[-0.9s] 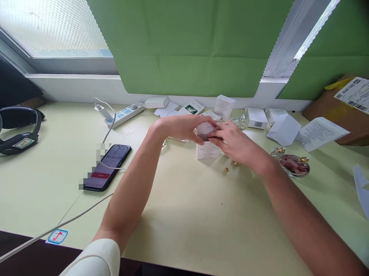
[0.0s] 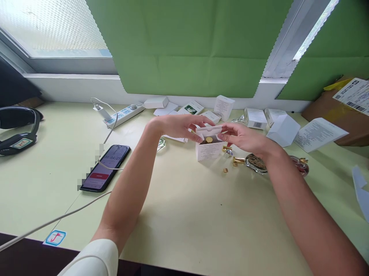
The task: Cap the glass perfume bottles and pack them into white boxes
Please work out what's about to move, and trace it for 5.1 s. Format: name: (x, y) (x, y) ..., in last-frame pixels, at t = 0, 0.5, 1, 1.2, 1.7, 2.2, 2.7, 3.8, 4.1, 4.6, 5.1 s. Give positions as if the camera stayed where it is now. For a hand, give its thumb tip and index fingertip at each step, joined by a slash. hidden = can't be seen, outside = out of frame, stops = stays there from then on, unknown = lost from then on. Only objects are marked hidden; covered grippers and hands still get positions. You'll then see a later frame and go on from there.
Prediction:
left hand: (202, 141)/(214, 125) (204, 142)/(215, 130) (210, 131)/(213, 133) (209, 132)/(212, 134) (208, 142)/(211, 136) (208, 140)/(212, 136) (207, 141)/(213, 136) (211, 142)/(213, 136) (211, 141)/(214, 135) (202, 153)/(225, 134) (199, 150)/(224, 136)
right hand: (217, 136)/(212, 133) (221, 133)/(216, 134) (219, 128)/(216, 137) (219, 134)/(215, 137) (219, 129)/(215, 131) (217, 137)/(212, 135) (217, 139)/(213, 136) (214, 138)/(212, 133) (216, 135)/(214, 130) (252, 115)/(251, 114) (260, 114)/(258, 114)

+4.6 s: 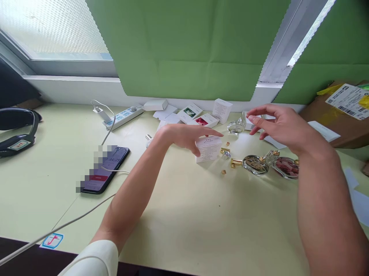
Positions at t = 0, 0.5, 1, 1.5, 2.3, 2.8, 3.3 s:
white perfume box with printed text: (209, 150) (209, 151) (204, 137) (207, 124) stops
left hand: (201, 155)/(222, 137) (197, 152)/(221, 139) (202, 133)/(209, 118) (205, 121)/(205, 110) (224, 127)/(229, 121) (228, 162)/(233, 155) (209, 119)/(210, 102)
right hand: (248, 118)/(247, 117) (255, 118)/(254, 118) (265, 114)/(263, 114) (264, 115)/(263, 115) unknown

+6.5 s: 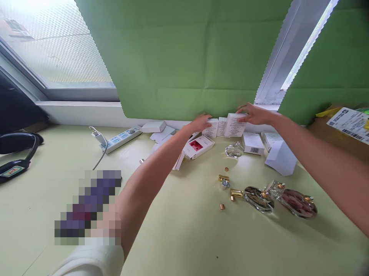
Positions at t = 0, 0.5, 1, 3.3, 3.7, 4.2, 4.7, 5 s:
white perfume box with printed text: (235, 125) (241, 126) (235, 132) stops
glass perfume bottle with red petals: (298, 203) (298, 203) (298, 203) hidden (202, 216) (196, 220) stops
white box with red flower picture: (199, 146) (199, 146) (199, 146) (199, 146) (199, 146) (203, 145) (204, 143) (208, 154)
small gold spray nozzle: (227, 169) (227, 169) (227, 169) (225, 165) (213, 171) (195, 178) stops
left hand: (211, 125)/(212, 118) (194, 131)/(193, 127) unknown

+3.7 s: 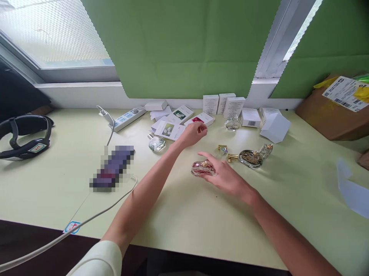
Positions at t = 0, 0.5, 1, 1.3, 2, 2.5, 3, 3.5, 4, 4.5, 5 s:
white box with red flower picture: (200, 120) (203, 120) (204, 118) (208, 122) (214, 146) (213, 137) (215, 145) (214, 144) (221, 146) stops
small gold spray nozzle: (212, 140) (196, 146) stops
left hand: (206, 131)/(207, 132) (202, 125)/(204, 117) (210, 122)/(208, 103) (207, 134)/(216, 101) (208, 158)/(229, 127) (213, 144)/(225, 122) (210, 159)/(225, 134) (211, 157)/(224, 135) (218, 160)/(237, 136) (220, 160)/(238, 137) (223, 161)/(239, 139)
right hand: (202, 175)/(197, 154) (199, 178)/(193, 158) (196, 186)/(196, 155) (223, 153)/(223, 140) (228, 148)/(227, 134) (231, 146)/(233, 135) (226, 148)/(227, 136) (226, 149)/(227, 137) (239, 141)/(229, 133) (239, 141)/(220, 143) (239, 143)/(223, 141)

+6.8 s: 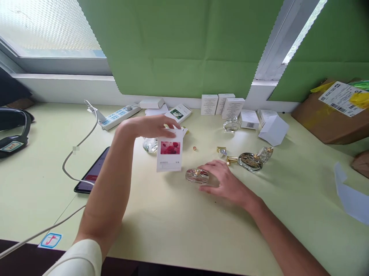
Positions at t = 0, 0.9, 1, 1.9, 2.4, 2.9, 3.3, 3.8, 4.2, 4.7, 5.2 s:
glass perfume bottle with red petals: (197, 176) (203, 169) (203, 168) (208, 164) stops
white box with red flower picture: (170, 151) (172, 168) stops
small gold spray nozzle: (195, 149) (195, 147) (195, 147) (209, 138) (211, 149) (211, 155) stops
left hand: (176, 136)/(180, 129) (194, 149)/(197, 149) (194, 149)/(196, 150) (209, 138)/(211, 143) (211, 149)/(215, 152) (210, 156)/(215, 158) (216, 153)/(216, 155) stops
right hand: (201, 188)/(198, 170) (206, 174)/(204, 164) (207, 174)/(204, 164) (211, 167)/(210, 159) (212, 167)/(209, 158) (212, 167)/(209, 158) (211, 167)/(208, 156) (211, 167)/(208, 158) (211, 167)/(208, 158) (211, 167)/(208, 158) (211, 170)/(209, 156)

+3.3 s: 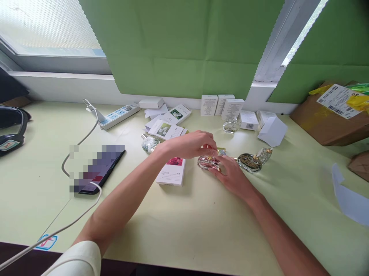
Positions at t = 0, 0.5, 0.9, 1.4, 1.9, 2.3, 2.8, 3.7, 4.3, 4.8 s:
small gold spray nozzle: hidden hidden hidden hidden hidden (219, 169) (225, 160) hidden hidden hidden
gold perfume bottle cap: (221, 150) (221, 150) (221, 150) (221, 150) (221, 150) (221, 150) (221, 150) (220, 148) (213, 147) (212, 147)
left hand: (216, 153)/(216, 156) (215, 153)/(214, 157) (215, 154)/(215, 156) (214, 154)/(216, 156) (215, 153)/(216, 156) (212, 148)/(214, 150) (208, 147)/(220, 145) (206, 151)/(223, 151) (210, 149)/(217, 148) (207, 153)/(209, 153)
right hand: (211, 167)/(208, 157) (212, 167)/(208, 158) (211, 167)/(208, 158) (211, 167)/(208, 158) (211, 170)/(209, 156) (221, 173)/(215, 162) (225, 163)/(220, 153) (210, 168)/(209, 159) stops

